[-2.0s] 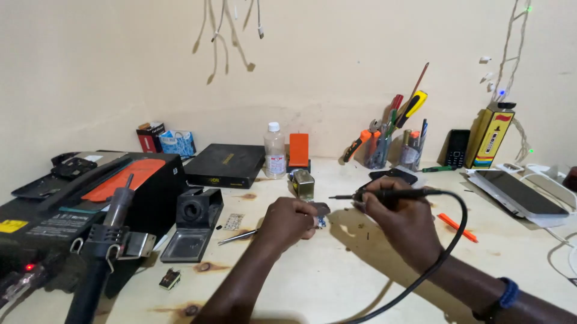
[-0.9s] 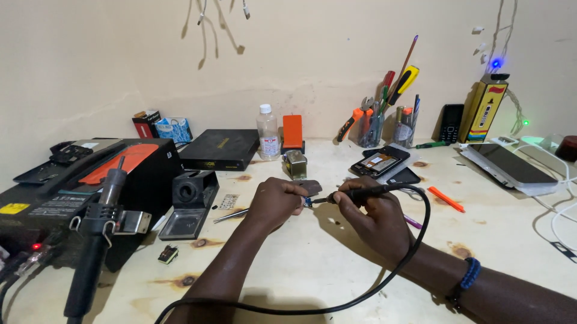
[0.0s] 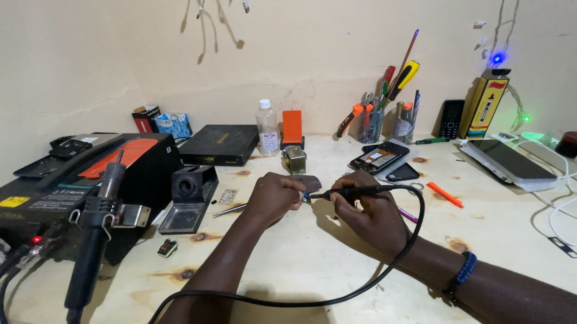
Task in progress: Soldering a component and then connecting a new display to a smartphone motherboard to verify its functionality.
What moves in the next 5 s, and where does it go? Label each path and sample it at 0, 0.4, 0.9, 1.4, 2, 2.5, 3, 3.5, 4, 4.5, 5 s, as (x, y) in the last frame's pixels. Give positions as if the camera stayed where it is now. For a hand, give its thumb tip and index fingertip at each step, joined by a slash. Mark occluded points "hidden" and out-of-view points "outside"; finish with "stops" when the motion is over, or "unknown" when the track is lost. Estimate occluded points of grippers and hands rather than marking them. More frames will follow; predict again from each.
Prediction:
black soldering iron: (350, 192) (349, 193) (350, 193) (363, 176) (362, 178) (352, 191) (349, 196) stops
right hand: (333, 195)/(334, 187) (333, 197)/(334, 189) (335, 197)/(335, 189) (359, 172)/(355, 176) (354, 176)/(352, 177) (336, 197)/(337, 188) (333, 203)/(332, 192) (331, 204)/(331, 193) (331, 203)/(330, 194) (328, 203)/(328, 195) (331, 199)/(332, 193)

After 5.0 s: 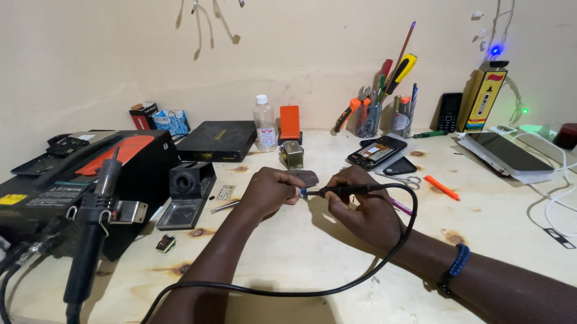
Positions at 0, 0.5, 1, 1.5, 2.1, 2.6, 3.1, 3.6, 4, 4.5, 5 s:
right hand: (329, 194)/(329, 188) (328, 194)/(329, 188) (325, 194)/(326, 188) (323, 197)/(324, 190) (323, 197)/(324, 190) (330, 194)/(331, 185) (327, 196)/(329, 188) (324, 199)/(325, 189) (324, 201)/(324, 190) stops

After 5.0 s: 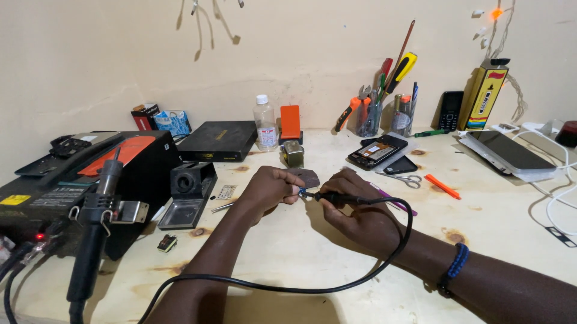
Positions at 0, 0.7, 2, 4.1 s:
black soldering iron: (340, 198) (342, 196) (358, 174) (189, 186)
small blue circuit board: (302, 192) (303, 193) (327, 186) hidden
left hand: (296, 190)/(301, 184) (296, 192)/(302, 184) (321, 186)/(326, 178) (312, 196)/(318, 195)
right hand: (321, 201)/(320, 192) (321, 201)/(322, 190) (337, 191)/(335, 161) (197, 182)/(191, 168)

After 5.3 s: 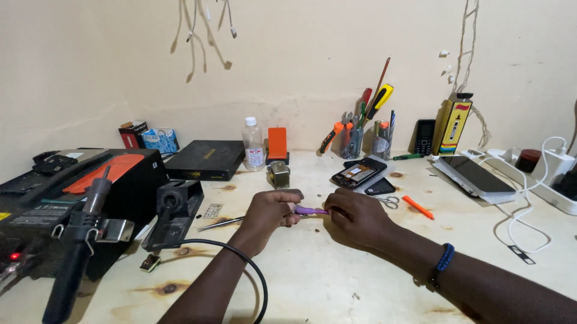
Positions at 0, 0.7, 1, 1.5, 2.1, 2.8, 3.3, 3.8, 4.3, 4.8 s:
small blue circuit board: (294, 209) (293, 209) (295, 211) (297, 210) (300, 196) (314, 199) (317, 203) stops
purple toothbrush: (328, 212) (328, 213) (331, 213) (328, 213) (346, 191) (388, 219) stops
left hand: (293, 205)/(298, 198) (292, 204)/(295, 198) (292, 205)/(296, 197) (294, 207)/(299, 200) (294, 193)/(298, 185) (308, 198)/(312, 186) (310, 201)/(315, 190) (310, 203)/(314, 193) (312, 205)/(316, 194) (311, 208)/(315, 196)
right hand: (333, 211)/(327, 209) (335, 214)/(325, 213) (339, 214)/(328, 213) (334, 217)/(323, 214) (352, 197)/(343, 192) (336, 201)/(328, 192) (326, 215)/(322, 202) stops

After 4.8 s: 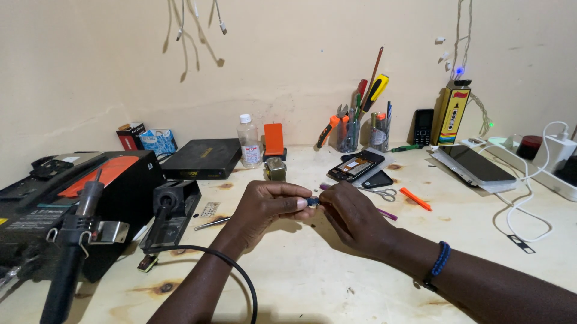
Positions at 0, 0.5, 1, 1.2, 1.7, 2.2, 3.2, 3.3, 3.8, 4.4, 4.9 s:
small blue circuit board: (312, 202) (311, 200) (312, 208) (313, 201) (316, 219) (319, 222) (319, 222) (319, 222) (319, 222) (319, 222) (323, 192)
opened smartphone with exposed battery: (355, 167) (355, 167) (355, 167) (355, 167) (355, 167) (353, 167) (363, 169) (364, 169) (329, 163) (281, 169) (275, 169)
left hand: (305, 205)/(309, 193) (304, 200)/(308, 191) (307, 205)/(307, 193) (308, 197)/(303, 211) (252, 132)/(281, 120) (357, 139)/(352, 137) (353, 147)/(354, 156) (357, 149)/(355, 156) (361, 158)/(339, 172) (269, 151)/(277, 153) (261, 156)/(267, 150)
right hand: (323, 212)/(313, 200) (322, 210)/(314, 200) (317, 213)/(312, 205) (322, 205)/(318, 191) (323, 215)/(323, 219) (352, 181)/(365, 180) (386, 164)/(384, 173) (385, 164)/(385, 173) (347, 173)/(340, 176) (327, 215)/(328, 210) (329, 192)/(329, 201)

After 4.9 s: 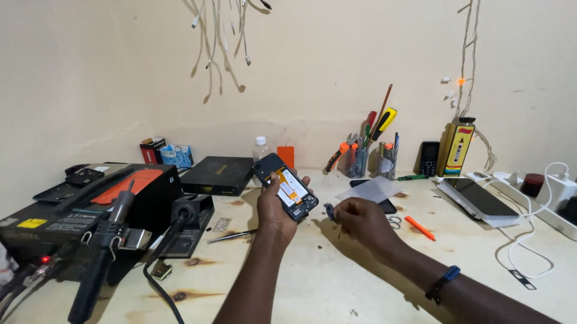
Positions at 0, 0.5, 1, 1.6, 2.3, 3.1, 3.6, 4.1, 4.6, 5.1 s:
small blue circuit board: (330, 212) (331, 213) (326, 216) (321, 216) (319, 215) (314, 220) (316, 219) (317, 220) (316, 217) (318, 223)
opened smartphone with exposed battery: (286, 187) (303, 193) stops
left hand: (274, 174)/(279, 169) (298, 176)/(310, 177) (307, 179)/(312, 180) (303, 179)/(304, 176) (297, 177)/(306, 178) (293, 178)/(310, 184) (296, 176)/(312, 180) (303, 175)/(320, 181) (297, 174)/(312, 180) (310, 180)/(311, 178)
right hand: (336, 212)/(335, 220) (336, 217)/(335, 218) (332, 214)/(331, 222) (328, 226)/(323, 217) (334, 221)/(327, 212) (334, 227)/(322, 219) (332, 215)/(327, 218) (329, 216)/(334, 225) (333, 216)/(330, 209) (333, 228)/(326, 211)

